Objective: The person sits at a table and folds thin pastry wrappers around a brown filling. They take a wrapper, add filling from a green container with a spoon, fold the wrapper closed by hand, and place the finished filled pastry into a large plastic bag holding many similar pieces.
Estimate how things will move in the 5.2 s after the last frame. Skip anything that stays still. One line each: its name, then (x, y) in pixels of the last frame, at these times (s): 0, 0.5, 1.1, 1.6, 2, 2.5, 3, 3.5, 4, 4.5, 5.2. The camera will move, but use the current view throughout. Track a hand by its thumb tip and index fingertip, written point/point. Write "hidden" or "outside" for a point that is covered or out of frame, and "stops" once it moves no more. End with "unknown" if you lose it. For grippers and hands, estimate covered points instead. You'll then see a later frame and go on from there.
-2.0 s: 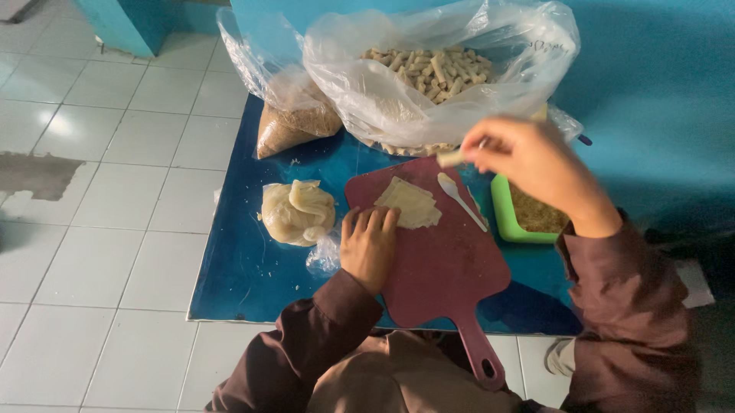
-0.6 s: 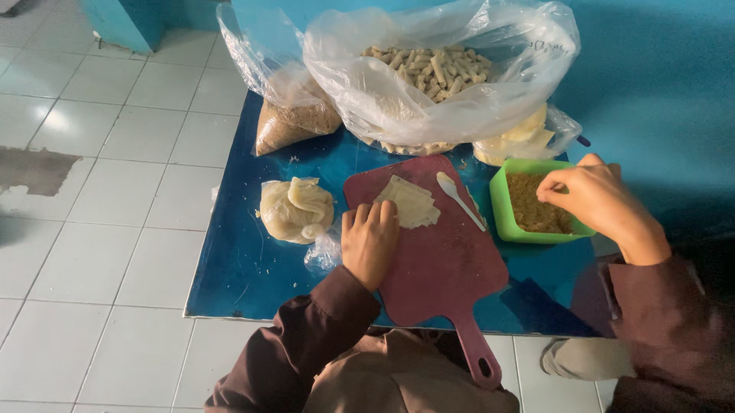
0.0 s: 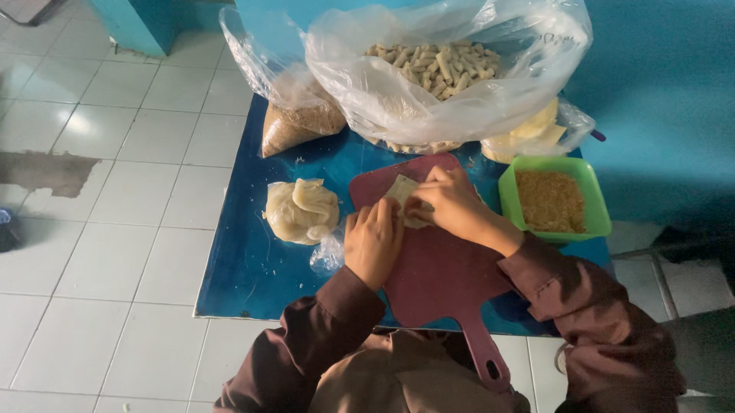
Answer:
left hand: (398, 212)/(393, 207) (403, 212)/(397, 209) (401, 222)/(408, 210) (404, 221)/(414, 207) (405, 218)/(412, 208) (408, 216)/(405, 197) (408, 217)/(401, 196) (401, 231)/(401, 217) (398, 232)/(418, 220) (402, 220)/(403, 211) (399, 210)/(394, 207)
right hand: (410, 215)/(410, 207) (414, 217)/(413, 207) (439, 206)/(439, 199) (436, 209)/(442, 198) (422, 212)/(422, 201) (420, 218)/(423, 202) (419, 214)/(417, 206) (421, 220)/(416, 213) (421, 223)/(412, 215) (424, 218)/(413, 210) (420, 213)/(411, 205)

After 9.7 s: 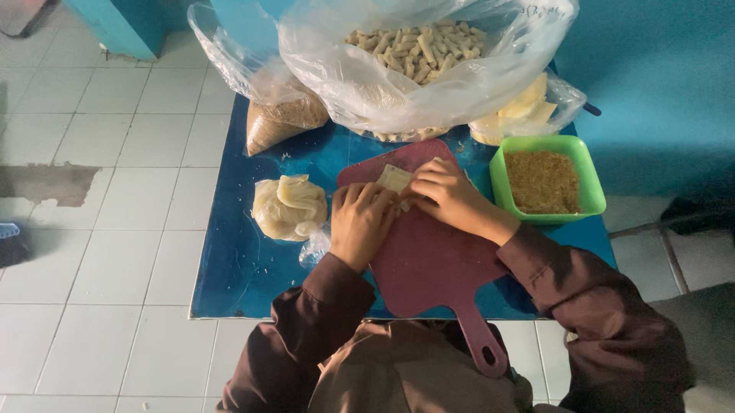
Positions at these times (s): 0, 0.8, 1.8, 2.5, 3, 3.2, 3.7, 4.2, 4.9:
right hand: (415, 203)/(411, 194) (412, 203)/(409, 192) (414, 202)/(412, 188) (420, 212)/(423, 203) (413, 201)/(412, 192) (412, 202)/(414, 194) (408, 194)/(409, 186) stops

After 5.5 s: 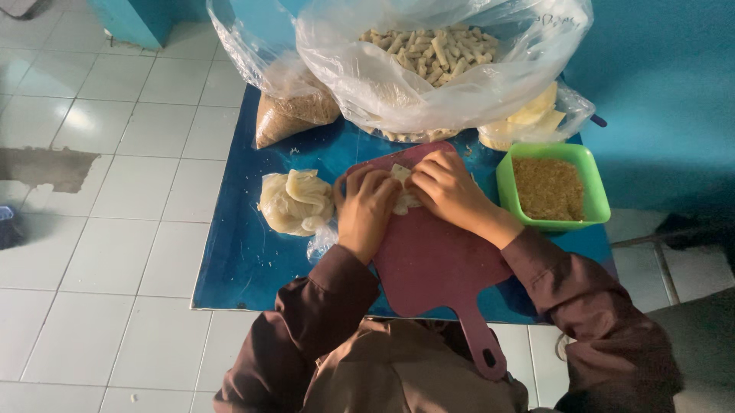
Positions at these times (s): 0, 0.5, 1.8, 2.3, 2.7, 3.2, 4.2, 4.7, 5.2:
thin pale pastry wrapper: (402, 179) (405, 180) (471, 52) (403, 36) stops
thin pale pastry wrapper: hidden hidden (411, 187) (409, 187) (411, 188) (413, 206) (406, 215) stops
left hand: (396, 195)/(397, 185) (393, 197)/(394, 170) (393, 214)/(397, 201) (416, 223)/(428, 201) (414, 208)/(416, 202) (389, 218)/(391, 201) (389, 209)/(382, 201) (393, 209)/(386, 195) (398, 206)/(388, 190)
right hand: (416, 190)/(414, 183) (421, 193)/(408, 184) (494, 93)/(486, 76) (550, 188)/(549, 180) (551, 209)/(551, 199) (544, 198)/(546, 190) (410, 217)/(404, 207) (413, 213)/(419, 204) (414, 210)/(418, 204)

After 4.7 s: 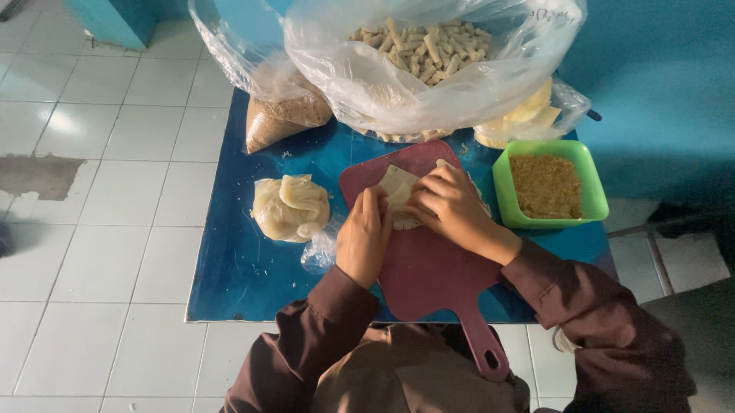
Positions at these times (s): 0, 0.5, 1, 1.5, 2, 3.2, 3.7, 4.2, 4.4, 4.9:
left hand: (389, 210)/(382, 196) (394, 206)/(384, 191) (397, 207)/(386, 193) (395, 209)/(392, 197) (399, 211)/(394, 199) (400, 213)/(399, 202) (390, 230)/(395, 216) (395, 206)/(390, 203) (398, 211)/(392, 206) (396, 215)/(398, 210)
right hand: (409, 213)/(415, 203) (410, 210)/(414, 203) (413, 210)/(414, 204) (434, 207)/(431, 199) (429, 210)/(436, 197) (415, 207)/(414, 195) (415, 215)/(413, 207) (410, 215)/(409, 206) (411, 211)/(410, 201) (413, 217)/(410, 206)

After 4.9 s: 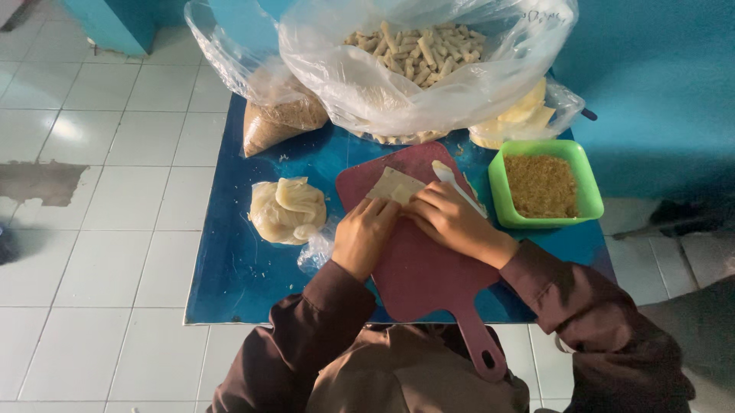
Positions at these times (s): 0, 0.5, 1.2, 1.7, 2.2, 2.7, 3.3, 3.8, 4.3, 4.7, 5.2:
thin pale pastry wrapper: (401, 201) (403, 199) (403, 199) (401, 200) (404, 200) (403, 188) (409, 188) (417, 174) (441, 30) stops
left hand: (394, 216)/(396, 211) (396, 214)/(393, 204) (396, 212)/(393, 201) (393, 213)/(394, 199) (399, 222)/(398, 200) (393, 217)/(395, 186) (388, 218)/(391, 199) (397, 211)/(396, 198) (394, 200)/(393, 194) (375, 197)/(371, 189) (377, 190)/(366, 191)
right hand: (411, 218)/(408, 207) (410, 217)/(410, 209) (415, 214)/(415, 206) (415, 216)/(409, 207) (413, 204)/(412, 197) (425, 208)/(407, 189) (419, 200)/(410, 190) (422, 179)/(425, 168) (531, 94)/(549, 91) (520, 194)/(519, 191) (530, 171)/(533, 168)

